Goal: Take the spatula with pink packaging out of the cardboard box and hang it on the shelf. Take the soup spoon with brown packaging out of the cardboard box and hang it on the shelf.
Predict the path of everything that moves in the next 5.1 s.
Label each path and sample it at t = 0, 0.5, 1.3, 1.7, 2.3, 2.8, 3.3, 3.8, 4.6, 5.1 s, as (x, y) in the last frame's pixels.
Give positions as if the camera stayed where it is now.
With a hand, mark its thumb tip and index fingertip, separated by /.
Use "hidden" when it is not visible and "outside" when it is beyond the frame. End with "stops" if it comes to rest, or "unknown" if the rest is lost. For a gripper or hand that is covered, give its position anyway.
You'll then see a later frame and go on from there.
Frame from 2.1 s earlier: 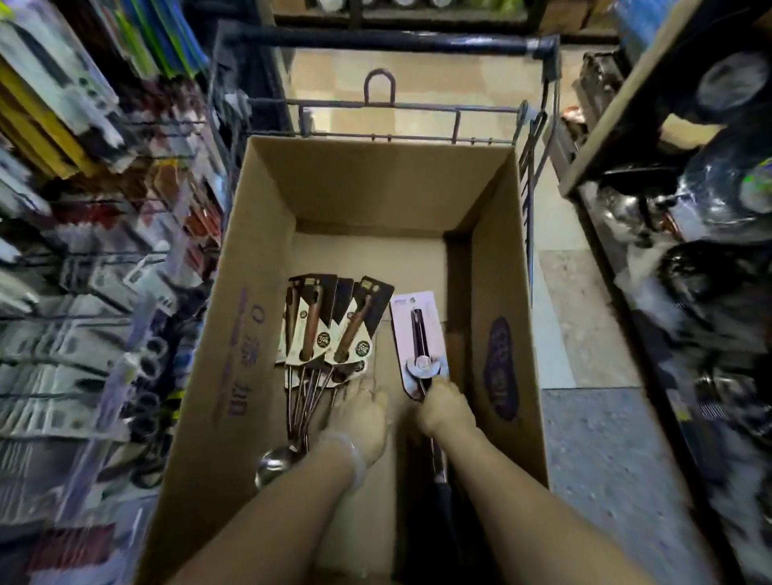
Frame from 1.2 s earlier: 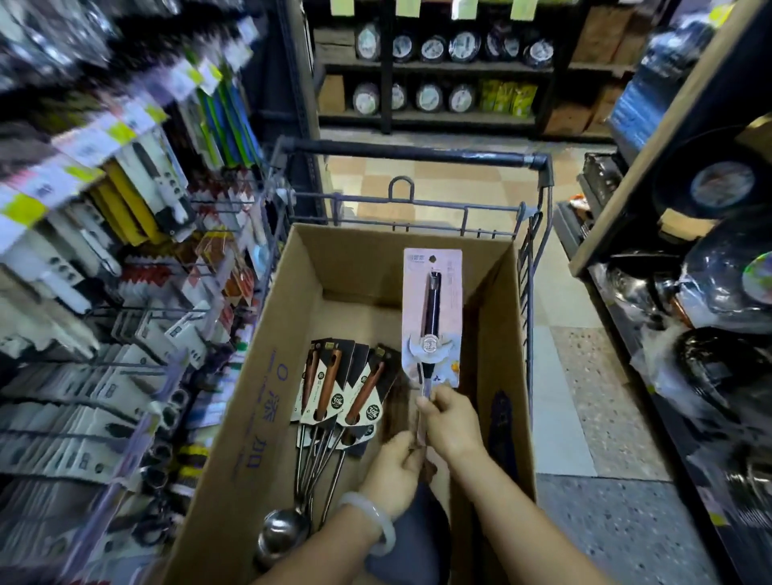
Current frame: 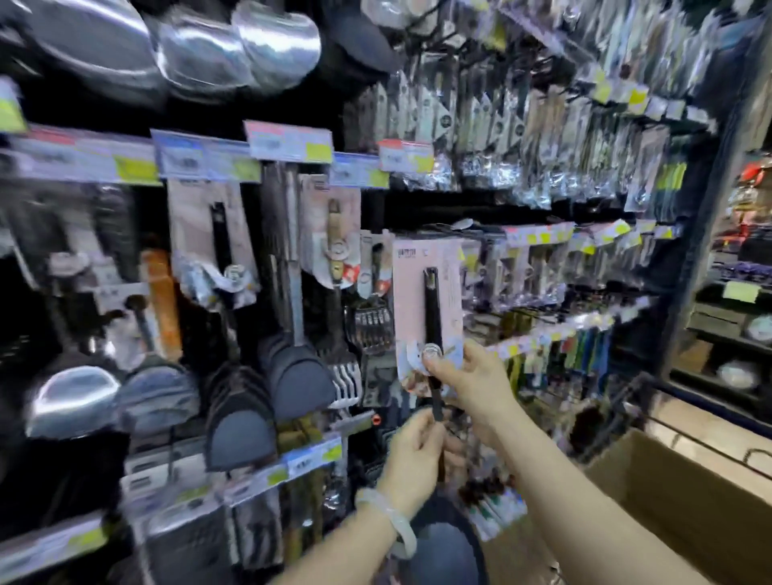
dark spatula with pink packaging: (437, 410) (240, 388) (232, 337) (229, 331) stops
left hand: (440, 422)/(453, 431) (250, 400)/(263, 400) (243, 340)/(256, 337) (239, 342)/(251, 340) (242, 367)/(247, 363) (261, 343)/(236, 284) (448, 495)/(451, 434) (543, 572)/(560, 529) outside outside
right hand: (422, 356)/(436, 368) (227, 328)/(239, 338) (226, 277)/(235, 281) (221, 282)/(234, 285) (218, 289)/(249, 295) (281, 327)/(297, 299) (463, 481)/(472, 429) (593, 578)/(604, 542) outside outside

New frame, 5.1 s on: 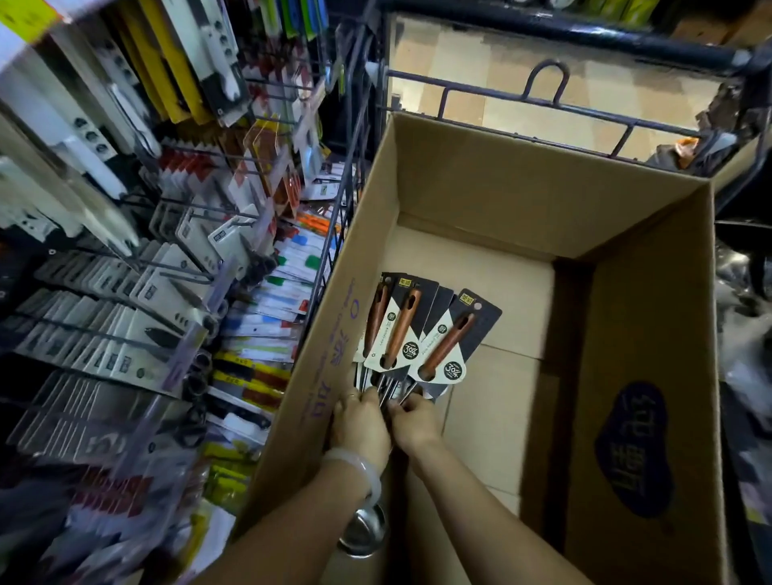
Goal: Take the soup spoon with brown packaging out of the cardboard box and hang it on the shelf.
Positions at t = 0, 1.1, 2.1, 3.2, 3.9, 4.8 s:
steel soup spoon with brown handle on card: (411, 390) (432, 399) (483, 377) hidden hidden hidden
steel soup spoon with brown handle on card: (381, 388) (407, 399) (409, 379) hidden hidden hidden
left hand: (369, 408)/(370, 387) (398, 404)/(404, 412) (406, 407)/(429, 367) unknown
right hand: (391, 401)/(386, 402) (414, 411)/(405, 409) (468, 375)/(457, 386) unknown

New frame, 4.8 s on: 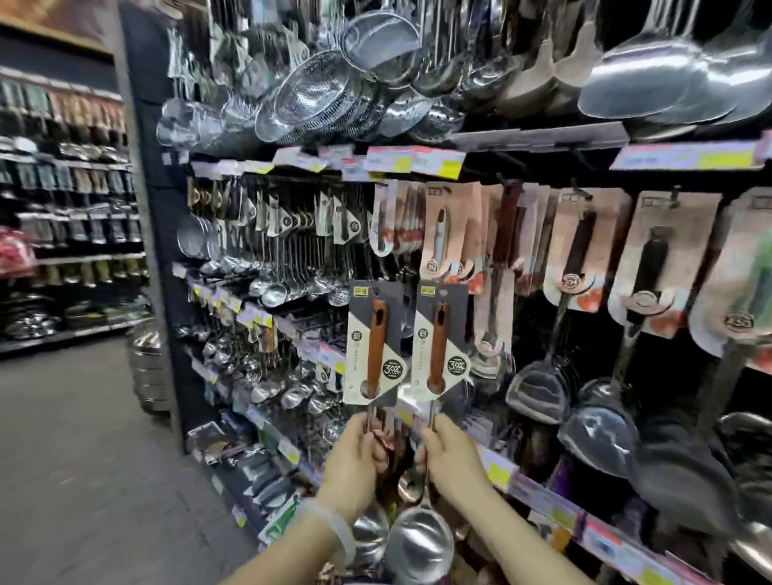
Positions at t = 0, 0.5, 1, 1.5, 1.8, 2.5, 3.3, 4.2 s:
steel soup spoon with brown handle on card: (432, 422) (348, 340) (306, 299) (342, 266) (347, 249) (347, 250) (353, 259) (353, 259)
steel soup spoon with brown handle on card: (369, 420) (302, 338) (270, 296) (296, 285) (302, 281) (310, 280) (321, 276) (319, 276)
left hand: (369, 428)/(387, 425) (302, 344)/(313, 344) (270, 300)/(276, 303) (297, 291)/(300, 288) (303, 286)/(305, 284) (312, 286)/(311, 282) (322, 282)/(322, 278) (319, 282)/(320, 279)
right hand: (423, 428)/(423, 445) (345, 346)/(341, 357) (307, 302)/(299, 310) (337, 269)/(338, 280) (347, 251)/(338, 257) (344, 252)/(338, 258) (350, 263)/(346, 268) (348, 262)/(348, 268)

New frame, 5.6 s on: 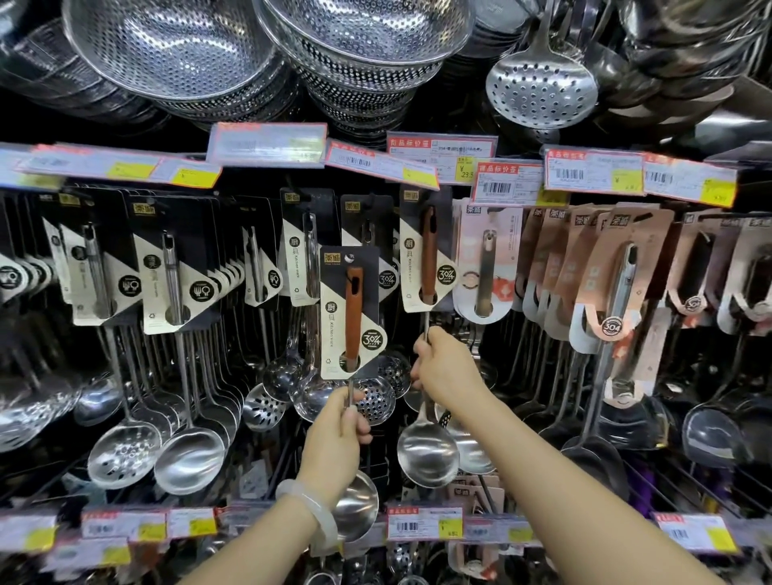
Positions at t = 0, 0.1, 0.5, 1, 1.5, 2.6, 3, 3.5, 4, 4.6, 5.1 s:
steel soup spoon with brown handle on card: (426, 335) (425, 327) (416, 312) stops
steel soup spoon with brown handle on card: (351, 392) (350, 391) (351, 383) (378, 391) (426, 358) (436, 351) (437, 323) (426, 323) (422, 310) (414, 304) (408, 306)
left hand: (350, 404)/(370, 397) (349, 405)/(369, 397) (350, 396)/(370, 388) (375, 403)/(393, 391) (426, 371)/(444, 363) (432, 364)/(442, 347) (433, 338)/(456, 325) (422, 335)/(427, 317) (418, 317)/(437, 317) (414, 324)/(429, 317) (410, 335)/(408, 317)
right hand: (422, 345)/(417, 353) (420, 344)/(416, 349) (412, 331)/(409, 328) (390, 328)/(395, 318) (412, 316)/(427, 299) (426, 302)/(439, 289) (429, 276)/(439, 257) (417, 279)/(440, 256) (419, 331)/(432, 289) (439, 335)/(437, 305) (438, 353)/(425, 322)

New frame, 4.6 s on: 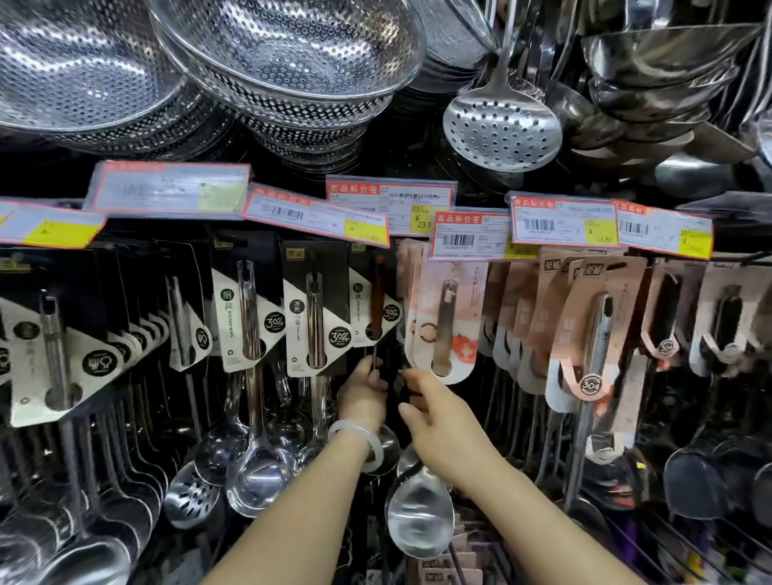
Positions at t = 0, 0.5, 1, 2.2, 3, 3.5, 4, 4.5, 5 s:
steel soup spoon with brown handle on card: (373, 358) (365, 363) (377, 375) hidden hidden hidden hidden hidden hidden
left hand: (375, 376)/(392, 370) (370, 393)/(368, 370) outside/(486, 497) outside outside outside outside outside outside
right hand: (401, 400)/(399, 361) (401, 418)/(386, 378) outside/(510, 532) unknown

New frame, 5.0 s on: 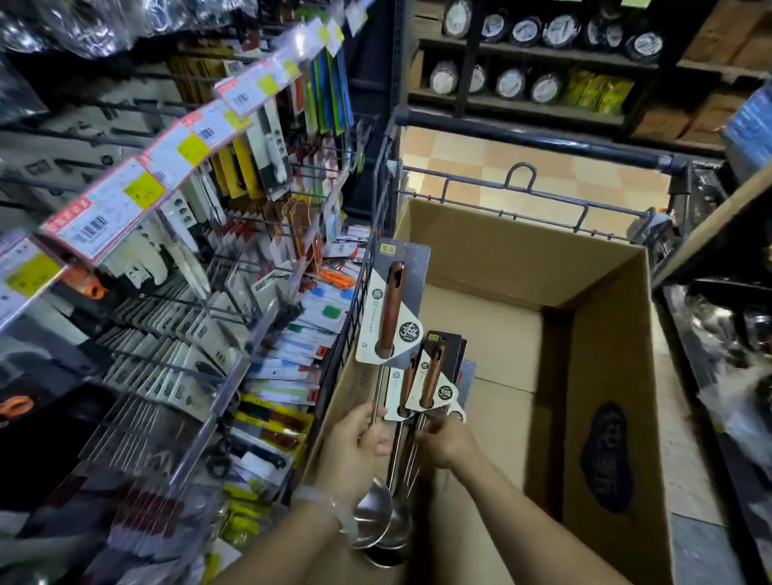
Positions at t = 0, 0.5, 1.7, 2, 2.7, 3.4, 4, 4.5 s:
steel soup spoon with brown handle on card: (378, 394) (378, 396) (284, 354) hidden hidden hidden hidden hidden
steel soup spoon with brown handle on card: (420, 426) (419, 427) (383, 316) outside hidden hidden hidden hidden
left hand: (379, 419)/(391, 410) (377, 424)/(391, 417) (301, 411)/(319, 410) unknown
right hand: (416, 432)/(417, 441) (413, 436)/(416, 436) (373, 345)/(368, 370) outside unknown

